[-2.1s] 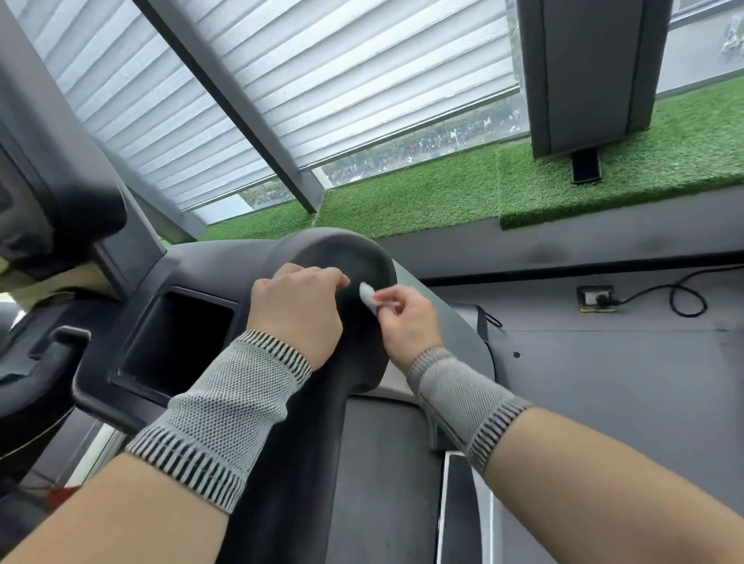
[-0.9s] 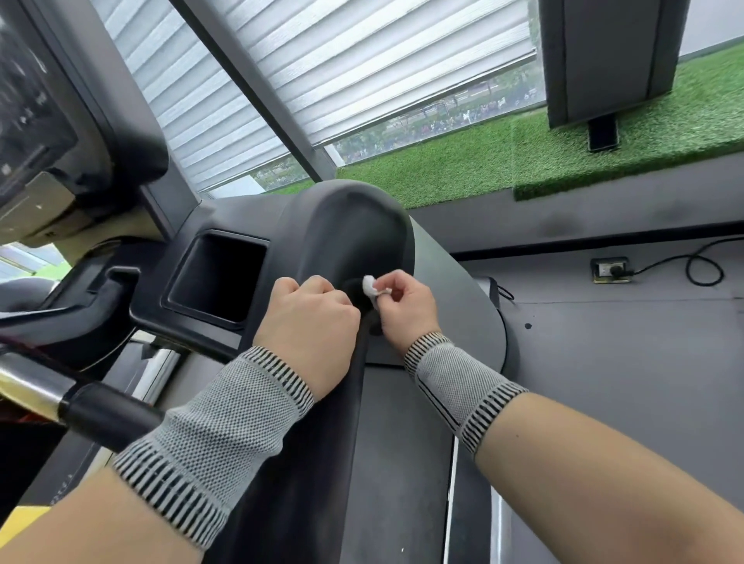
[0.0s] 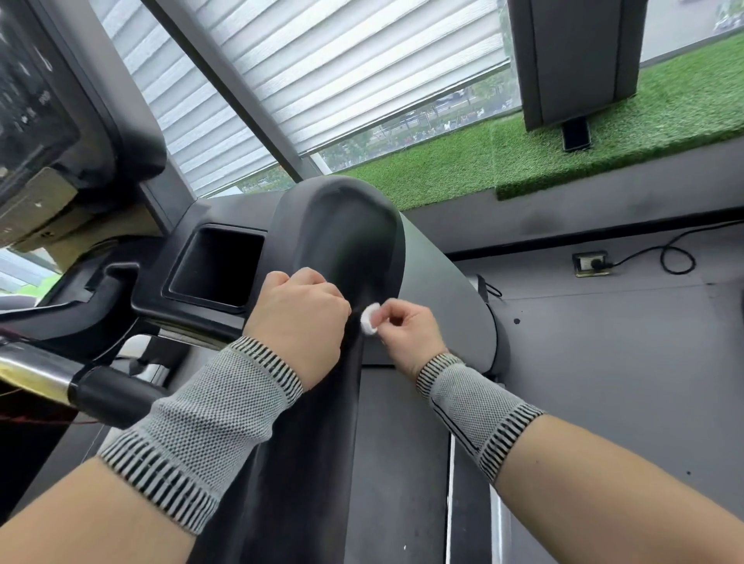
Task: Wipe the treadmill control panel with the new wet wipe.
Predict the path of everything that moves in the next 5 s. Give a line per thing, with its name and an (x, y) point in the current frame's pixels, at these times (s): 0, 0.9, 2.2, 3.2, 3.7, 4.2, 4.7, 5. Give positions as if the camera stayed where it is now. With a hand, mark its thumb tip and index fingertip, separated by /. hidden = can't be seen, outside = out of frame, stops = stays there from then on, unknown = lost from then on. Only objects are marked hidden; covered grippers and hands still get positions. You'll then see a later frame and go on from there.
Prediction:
white wet wipe: (369, 319) (363, 372) outside hidden hidden hidden hidden hidden
left hand: (335, 312)/(353, 303) (334, 349)/(351, 338) outside unknown
right hand: (379, 331)/(369, 333) (357, 366)/(366, 372) outside unknown

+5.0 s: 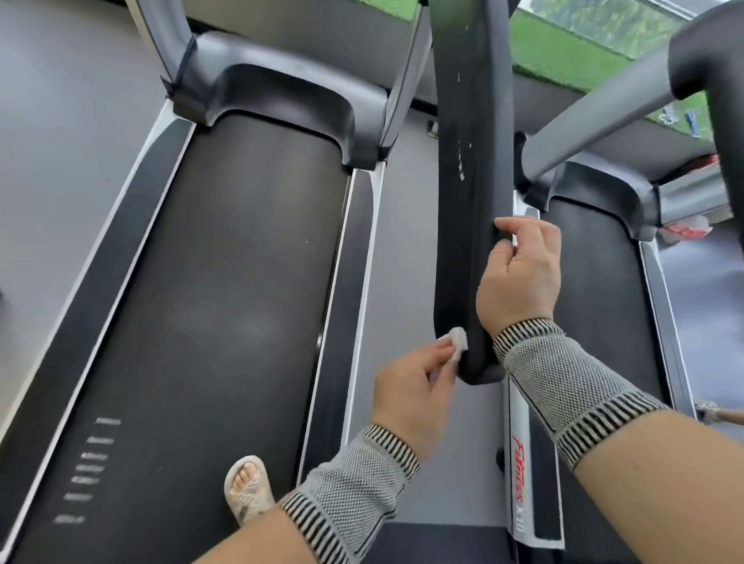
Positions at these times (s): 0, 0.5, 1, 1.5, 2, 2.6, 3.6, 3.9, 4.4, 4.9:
white wet wipe: (457, 341) (457, 289) (436, 302) (454, 308) (470, 265) (450, 292) (442, 275) (452, 251) (467, 272) (466, 226)
left hand: (457, 355)/(459, 340) (456, 306)/(455, 295) (437, 312)/(438, 311) (452, 320)/(456, 314) (467, 277)/(470, 272) (450, 299)/(452, 303) (440, 280)/(441, 285) (452, 259)/(456, 260) (465, 286)/(469, 282) (465, 234)/(467, 233)
right hand: (508, 238)/(495, 221) (506, 235)/(495, 218) (508, 237)/(499, 218) (508, 237)/(502, 221) (507, 238)/(502, 221) (510, 237)/(503, 221) (520, 204)/(517, 187) (524, 206)/(517, 189) (524, 208)/(520, 192) (524, 209)/(519, 196)

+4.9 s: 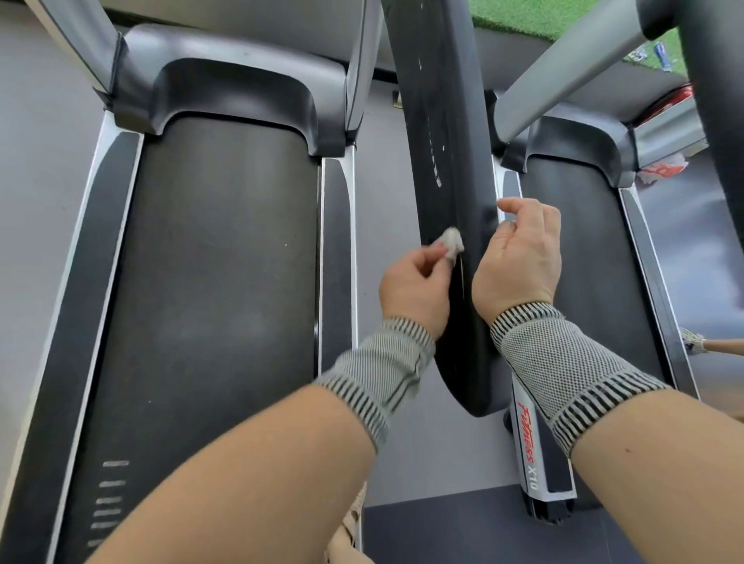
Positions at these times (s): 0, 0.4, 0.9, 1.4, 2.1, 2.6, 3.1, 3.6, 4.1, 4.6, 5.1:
white wet wipe: (451, 242) (446, 237) (441, 185) (429, 199) (439, 222) (444, 181) (440, 194) (436, 179) (440, 178) (427, 166) (426, 168)
left hand: (451, 251)/(453, 248) (447, 248)/(449, 244) (439, 195)/(441, 196) (428, 210)/(431, 209) (438, 235)/(443, 229) (444, 189)/(446, 176) (438, 205)/(445, 192) (430, 185)/(437, 183) (429, 180)/(440, 176) (415, 168)/(427, 165) (431, 164)/(426, 174)
right hand: (511, 220)/(503, 203) (508, 220)/(499, 202) (487, 149)/(479, 122) (489, 153)/(481, 131) (489, 155)/(481, 138) (484, 156)/(477, 140) stops

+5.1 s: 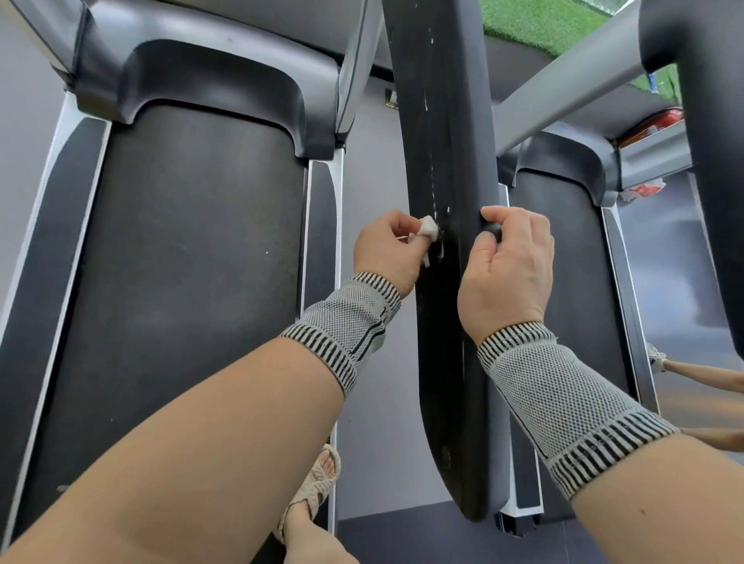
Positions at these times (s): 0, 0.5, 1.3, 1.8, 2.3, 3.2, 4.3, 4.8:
white wet wipe: (428, 229) (438, 199) (433, 198) (433, 198) (446, 219) (404, 227) (386, 223) (372, 224)
left hand: (433, 225)/(427, 236) (431, 199)/(437, 201) (428, 201)/(435, 199) (426, 200)/(432, 197) (439, 222)/(449, 216) (391, 231)/(396, 217) (377, 219)/(371, 217) (378, 216)/(365, 221)
right hand: (489, 232)/(484, 211) (489, 232)/(486, 210) (490, 231)/(483, 210) (503, 193)/(492, 178) (504, 194)/(493, 180) (505, 195)/(493, 178) (401, 204)/(415, 212) (415, 224)/(375, 214)

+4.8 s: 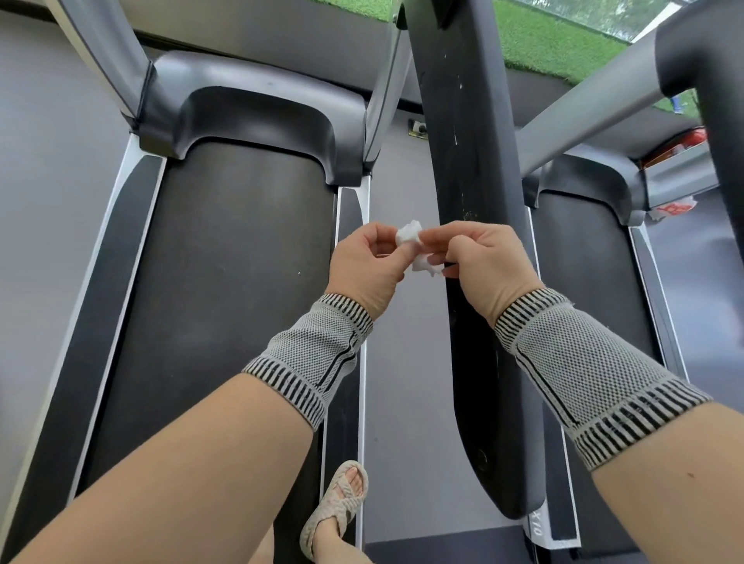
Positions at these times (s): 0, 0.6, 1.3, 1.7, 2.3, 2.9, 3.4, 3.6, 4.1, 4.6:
white wet wipe: (415, 244) (471, 246) (471, 214) (478, 220) (463, 208) (454, 258) (448, 240) (443, 203) (453, 188) (453, 195)
left hand: (419, 238)/(408, 242) (468, 240)/(467, 241) (465, 220)/(469, 216) (470, 229)/(472, 225) (453, 215)/(456, 213) (449, 259)/(450, 261) (444, 242)/(445, 243) (439, 205)/(440, 207) (448, 188)/(449, 191) (448, 197)/(450, 197)
right hand: (452, 244)/(418, 236) (521, 215)/(505, 210) (527, 193)/(511, 192) (530, 190)/(518, 190) (526, 190)/(513, 186) (527, 189)/(514, 184) (532, 168)/(518, 167) stops

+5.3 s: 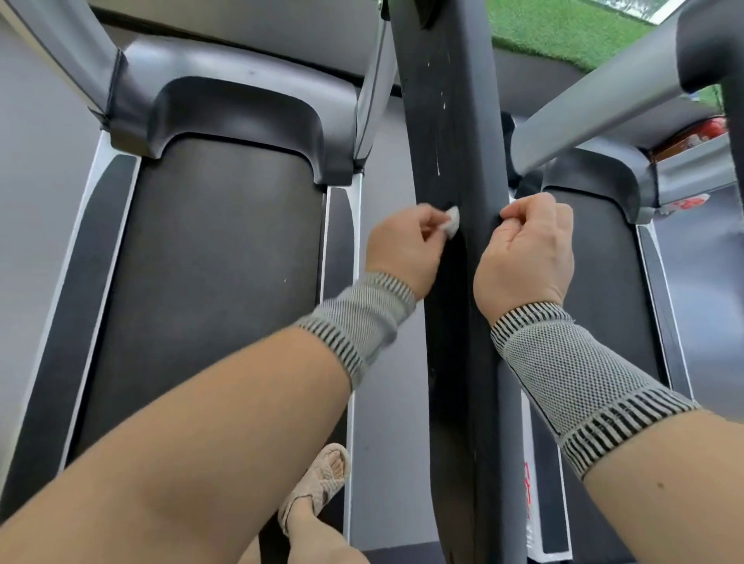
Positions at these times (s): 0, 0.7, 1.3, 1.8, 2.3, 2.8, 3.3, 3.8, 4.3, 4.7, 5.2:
white wet wipe: (451, 221) (446, 252) (435, 196) (424, 214) (435, 158) (440, 162) (446, 176) (414, 154) (402, 159) (414, 175) (439, 148)
left hand: (447, 225)/(448, 223) (439, 254)/(441, 252) (432, 201)/(435, 199) (422, 214)/(422, 219) (433, 156)/(433, 162) (437, 162)/(436, 165) (441, 181)/(441, 179) (407, 149)/(404, 143) (395, 173)/(407, 147) (413, 180)/(410, 187) (432, 150)/(435, 151)
right hand: (520, 215)/(508, 210) (528, 204)/(512, 200) (516, 167)/(502, 165) (516, 170)/(504, 167) (515, 171)/(503, 168) (513, 171)/(501, 168) (513, 169)/(502, 167) (469, 167)/(475, 158) (421, 152)/(415, 150) (474, 129)/(471, 130) (481, 116)/(474, 118)

